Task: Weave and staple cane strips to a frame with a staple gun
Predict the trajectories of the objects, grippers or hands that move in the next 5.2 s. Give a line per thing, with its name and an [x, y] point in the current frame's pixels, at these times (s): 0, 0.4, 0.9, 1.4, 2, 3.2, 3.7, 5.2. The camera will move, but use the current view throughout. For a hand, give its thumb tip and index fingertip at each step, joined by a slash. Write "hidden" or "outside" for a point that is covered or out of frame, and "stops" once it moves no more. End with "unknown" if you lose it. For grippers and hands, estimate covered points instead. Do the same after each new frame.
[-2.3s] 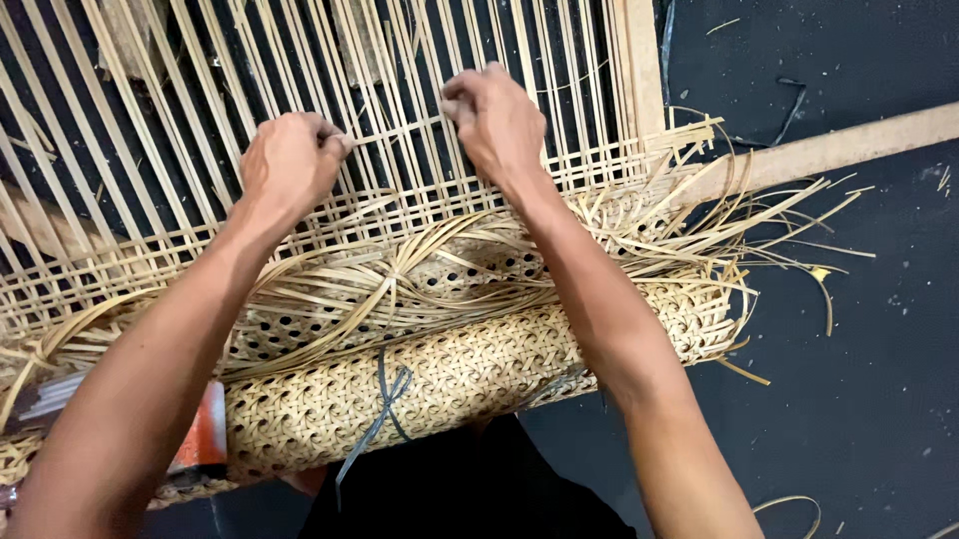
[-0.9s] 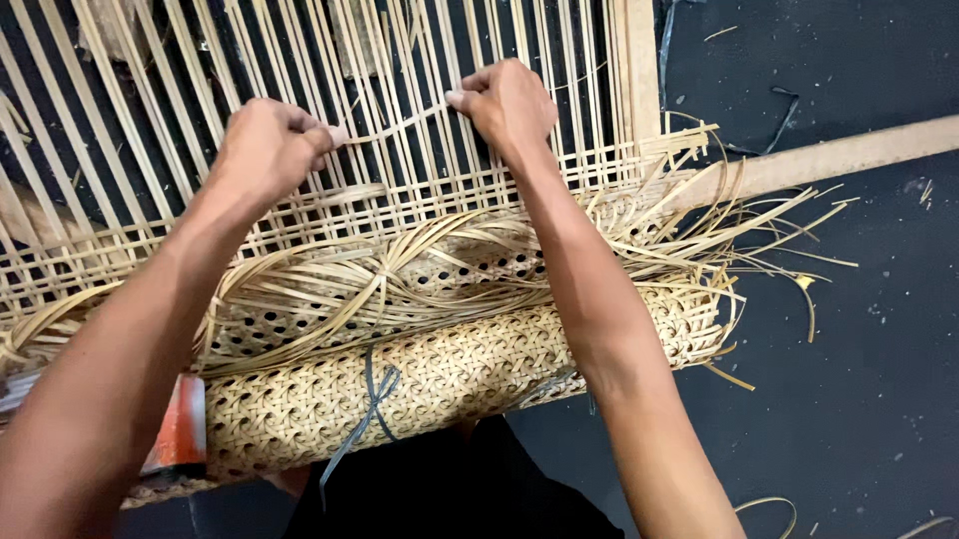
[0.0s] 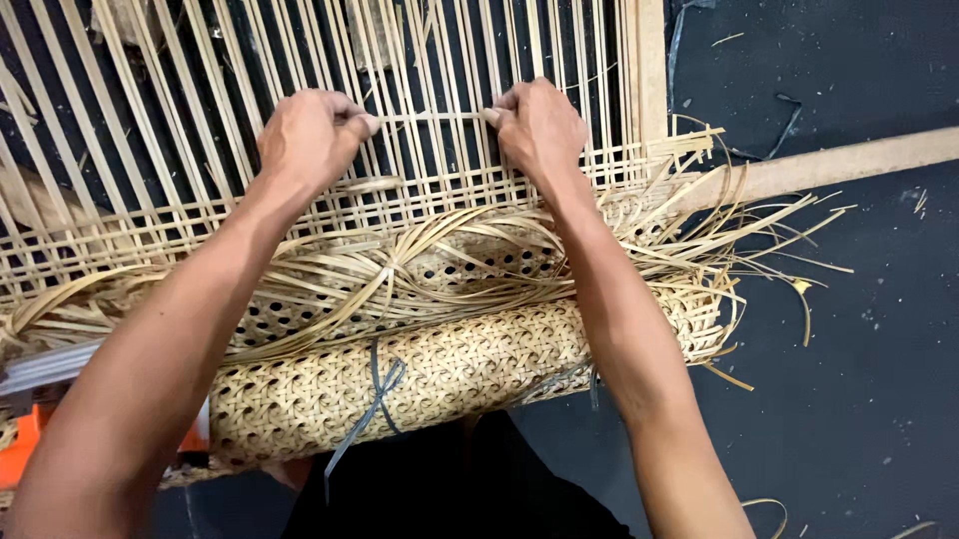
thin cane strip: [430, 117] [424, 112] [454, 112] [446, 106] [431, 109] [570, 150] [507, 150] [685, 115]
left hand: [365, 123]/[367, 139] [359, 121]/[352, 135] [377, 124]/[379, 133] [371, 117]/[367, 130] [354, 124]/[347, 137] [397, 220]/[391, 179] [413, 182]/[419, 194] [672, 133]/[670, 144]
right hand: [483, 108]/[497, 114] [484, 89]/[500, 97] [516, 102]/[527, 117] [515, 83]/[526, 88] [497, 95]/[518, 103] [733, 147]/[752, 146] [578, 175]/[584, 154] [710, 98]/[709, 97]

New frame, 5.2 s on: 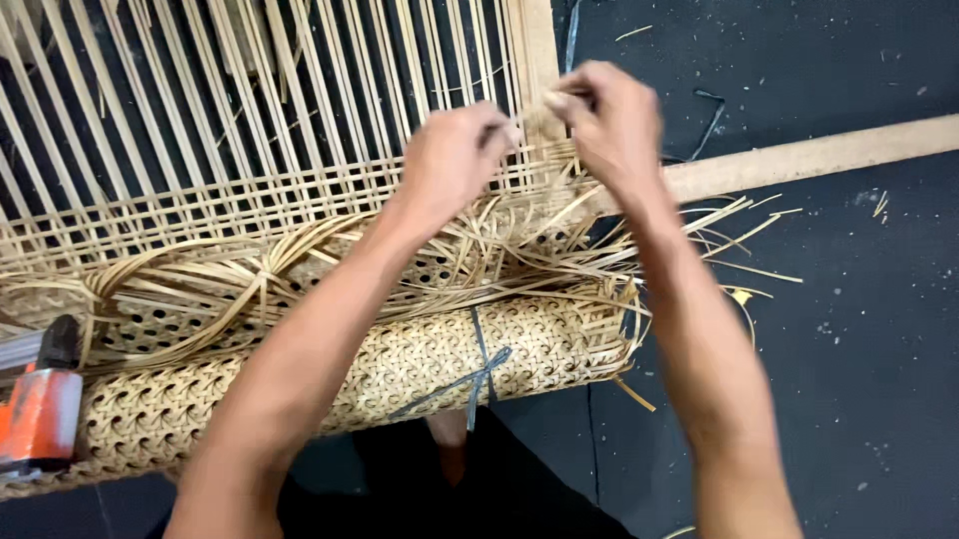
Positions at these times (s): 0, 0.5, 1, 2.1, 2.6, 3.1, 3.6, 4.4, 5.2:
thin cane strip: [527, 115] [400, 125] [408, 111] [433, 98] [435, 88] [445, 88] [456, 86] [548, 139] [524, 101]
left hand: [511, 135]/[514, 146] [392, 148]/[396, 159] [397, 141]/[401, 151] [409, 120]/[413, 128] [403, 117]/[413, 120] [407, 110]/[415, 112] [414, 111]/[424, 107] [479, 167]/[498, 136] [519, 112]/[513, 102]
right hand: [555, 96]/[555, 95] [398, 101]/[423, 89] [412, 81]/[421, 85] [444, 83]/[458, 90] [459, 62]/[467, 61] [476, 64]/[491, 53] [485, 70]/[499, 74] [609, 135]/[606, 144] [533, 80]/[532, 84]

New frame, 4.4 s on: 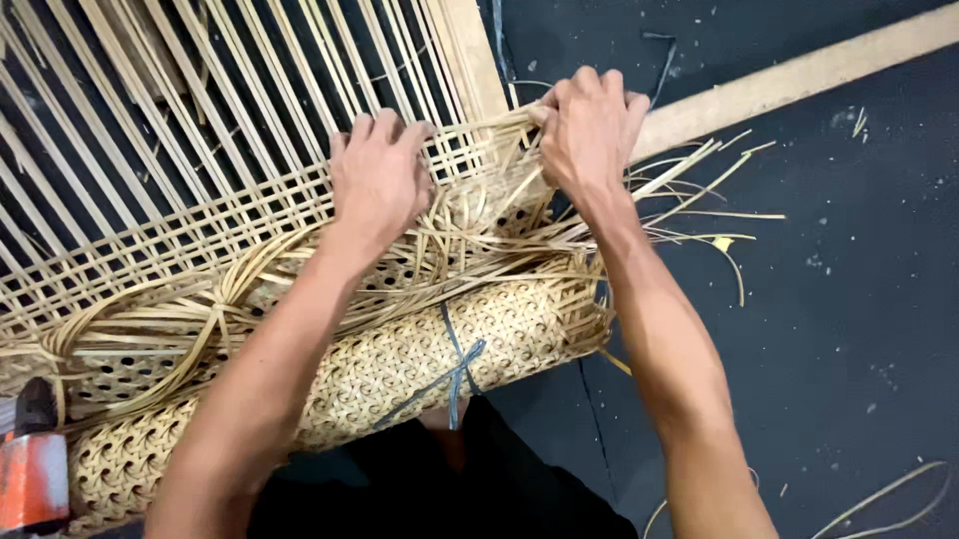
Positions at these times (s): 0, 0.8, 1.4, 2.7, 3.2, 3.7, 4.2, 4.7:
thin cane strip: [482, 123] [446, 93] [451, 100] [457, 103] [455, 100] [466, 121] [454, 110] [453, 112]
left hand: [413, 165]/[428, 129] [445, 100]/[440, 88] [452, 94]/[462, 96] [423, 138]/[432, 118] [424, 154]/[429, 122] [430, 148]/[443, 136] [460, 103]/[469, 116] [473, 100]/[471, 105]
right hand: [547, 107]/[546, 116] [454, 61]/[454, 65] [479, 79]/[476, 76] [511, 66]/[511, 59] [517, 85]/[514, 97] [535, 120]/[538, 127] [504, 123]/[485, 114] [505, 127]/[486, 116]

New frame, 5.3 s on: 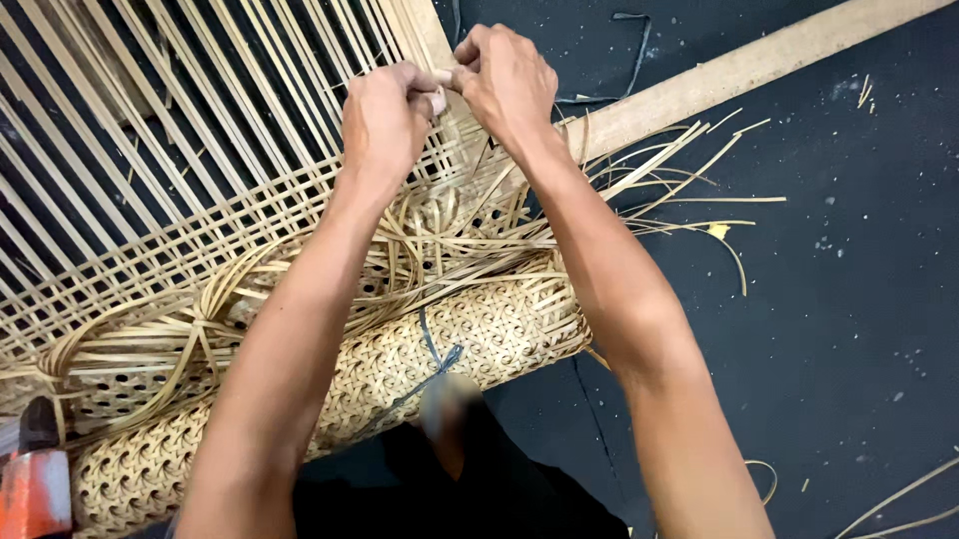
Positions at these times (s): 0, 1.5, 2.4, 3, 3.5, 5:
orange pneumatic staple gun: [33, 479] [33, 479] [21, 483] [795, 34] [698, 15] [698, 15]
thin cane strip: [441, 78] [428, 117] [428, 117] [428, 117] [455, 130] [458, 122]
right hand: [446, 72]/[462, 66] [443, 289]/[453, 268] outside/[234, 516] [715, 84]/[757, 71] [563, 68]/[567, 45] [464, 88]/[474, 82]

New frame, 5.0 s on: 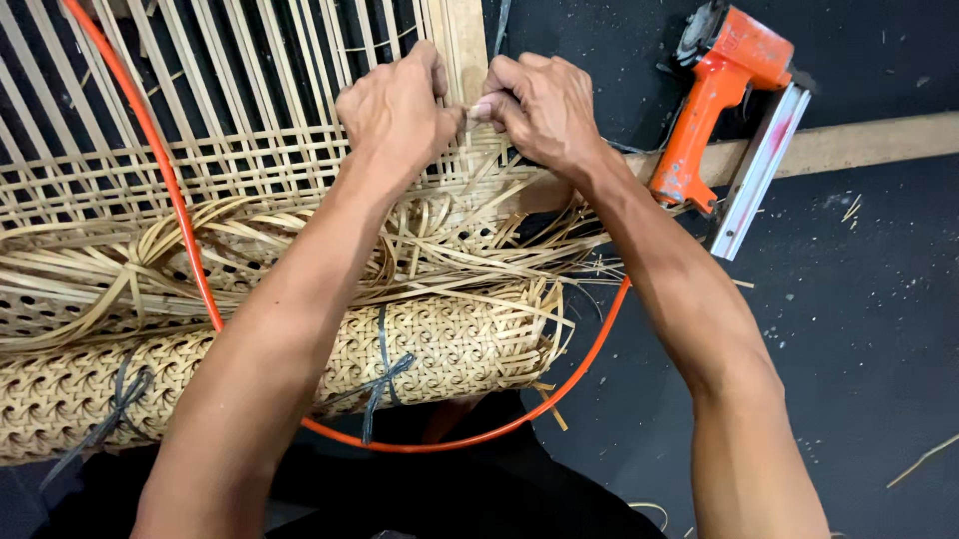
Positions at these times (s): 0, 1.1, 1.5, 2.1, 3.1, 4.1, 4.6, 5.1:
orange pneumatic staple gun: [730, 120] [772, 112] [553, 174] [551, 165] [660, 92] [677, 43] stops
thin cane strip: [466, 114] [509, 108] [507, 105] [506, 110] [502, 108] [459, 113] [456, 100] [444, 94]
left hand: [449, 112]/[432, 93] [454, 112]/[426, 85] [457, 106]/[425, 80] [466, 108]/[427, 86] [445, 119]/[427, 95] [427, 143]/[439, 125] [386, 128]/[433, 116] [365, 130]/[412, 72]
right hand: [484, 103]/[497, 100] [694, 197]/[760, 151] [533, 195]/[551, 255] [524, 184]/[549, 248] [639, 142]/[670, 16] [491, 137]/[483, 145] [459, 150]/[461, 149] [455, 114]/[447, 112]

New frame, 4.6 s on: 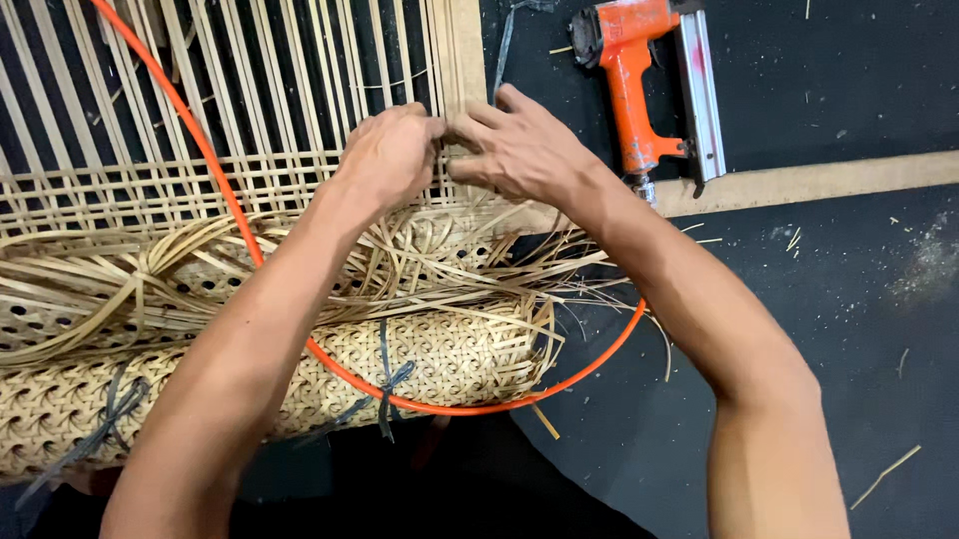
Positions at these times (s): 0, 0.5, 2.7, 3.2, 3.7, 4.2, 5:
left hand: [407, 153]/[447, 146] [396, 151]/[439, 106] unknown
right hand: [471, 175]/[473, 174] [472, 143]/[465, 141] outside outside outside outside outside

